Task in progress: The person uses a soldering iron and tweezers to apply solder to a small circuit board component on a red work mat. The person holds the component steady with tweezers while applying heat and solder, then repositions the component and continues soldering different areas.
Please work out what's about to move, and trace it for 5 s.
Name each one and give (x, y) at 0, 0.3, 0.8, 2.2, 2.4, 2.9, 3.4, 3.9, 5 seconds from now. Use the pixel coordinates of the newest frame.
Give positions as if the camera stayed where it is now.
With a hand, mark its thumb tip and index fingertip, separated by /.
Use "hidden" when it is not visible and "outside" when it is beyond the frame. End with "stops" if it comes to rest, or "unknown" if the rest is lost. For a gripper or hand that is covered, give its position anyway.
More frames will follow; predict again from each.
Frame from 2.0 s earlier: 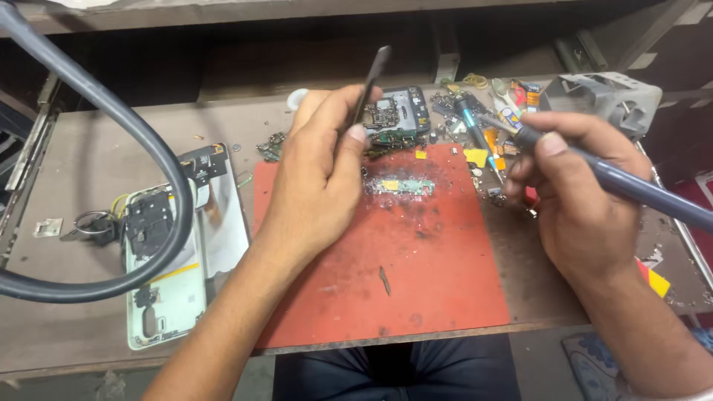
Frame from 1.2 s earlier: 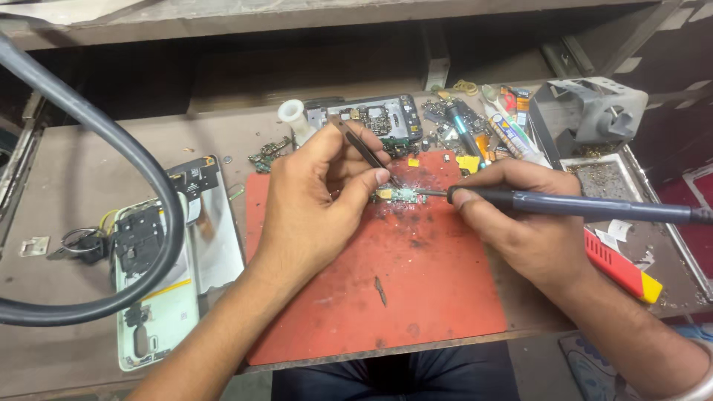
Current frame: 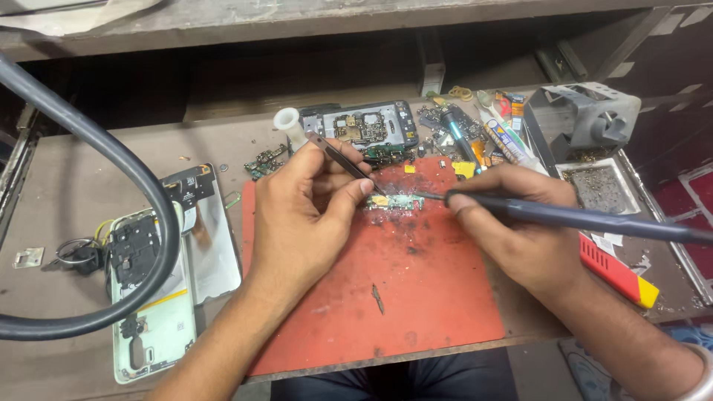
black tweezers: (348, 165) (318, 180) (308, 169) (325, 152) (318, 157) (301, 157) (301, 155) (309, 159) (300, 158)
blue-gray soldering iron: (544, 213) (491, 228) (467, 207) (490, 196) (485, 199) (461, 198) (463, 198) (474, 200) (469, 201)
left hand: (360, 183)/(356, 166) (333, 195)/(326, 189) (322, 182)/(319, 173) (340, 169)/(337, 160) (334, 173)/(332, 163) (316, 173)/(311, 164) (318, 172)/(315, 163) (326, 176)/(321, 168) (319, 173)/(313, 163)
right hand: (459, 203)/(458, 194) (412, 221)/(413, 208) (395, 204)/(398, 193) (416, 194)/(417, 182) (412, 195)/(413, 184) (392, 195)/(396, 181) (395, 195)/(398, 182) (401, 195)/(404, 184) (397, 201)/(400, 189)

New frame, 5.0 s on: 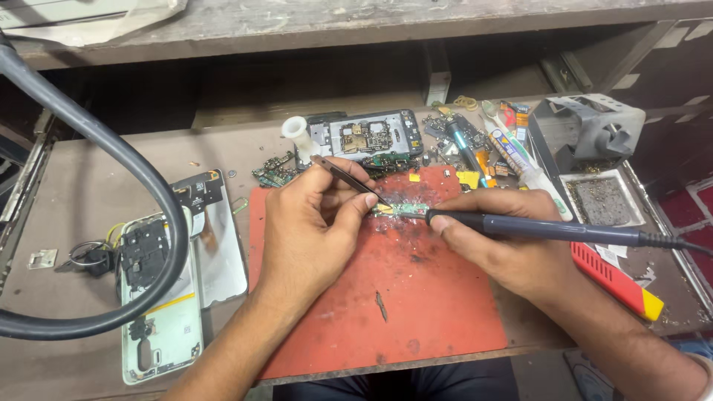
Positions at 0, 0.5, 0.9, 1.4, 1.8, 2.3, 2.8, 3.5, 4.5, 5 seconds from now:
blue-gray soldering iron: (518, 226) (518, 225) (516, 224) (515, 226) (517, 225) (532, 221) (525, 223) (525, 223) (516, 230) (516, 231)

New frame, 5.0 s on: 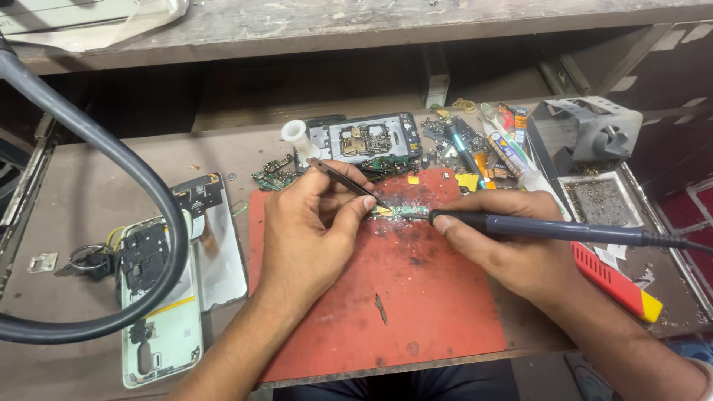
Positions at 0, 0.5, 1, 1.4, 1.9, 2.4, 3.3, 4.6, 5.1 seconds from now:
black tweezers: (349, 183) (348, 181) (344, 181) (348, 185) (345, 185) (345, 185) (334, 188) (351, 189) (350, 188)
blue-gray soldering iron: (520, 226) (506, 231) (501, 229) (499, 236) (490, 234) (488, 232) (479, 237) (525, 226) (528, 221)
right hand: (443, 225)/(445, 213) (434, 231)/(434, 216) (430, 231)/(429, 213) (426, 240)/(421, 216) (419, 240)/(414, 219) (417, 235)/(411, 216) (409, 243)/(406, 225) (445, 223)/(447, 217) (448, 216)/(447, 217)

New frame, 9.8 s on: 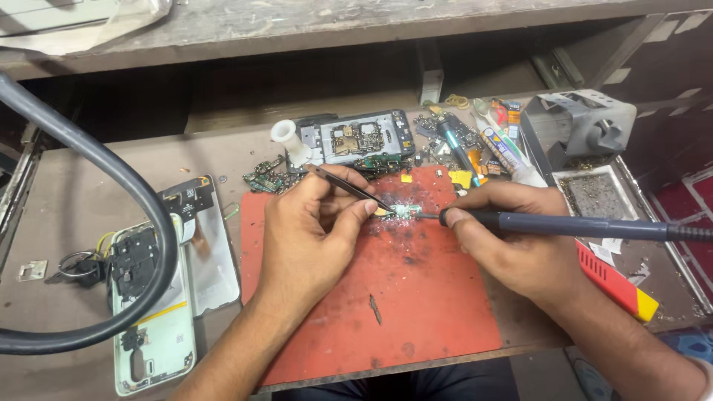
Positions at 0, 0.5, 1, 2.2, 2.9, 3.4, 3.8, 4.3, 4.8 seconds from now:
blue-gray soldering iron: (537, 223) (539, 220) (537, 218) (549, 214) (543, 213) (544, 211) (543, 211) (544, 210) (531, 211)
right hand: (455, 216)/(454, 214) (458, 215)/(458, 214) (456, 211)/(454, 212) (466, 210)/(463, 214) (463, 206)/(459, 210) (463, 204)/(460, 208) (464, 206)/(460, 211) (464, 204)/(460, 207) (454, 208)/(454, 205)

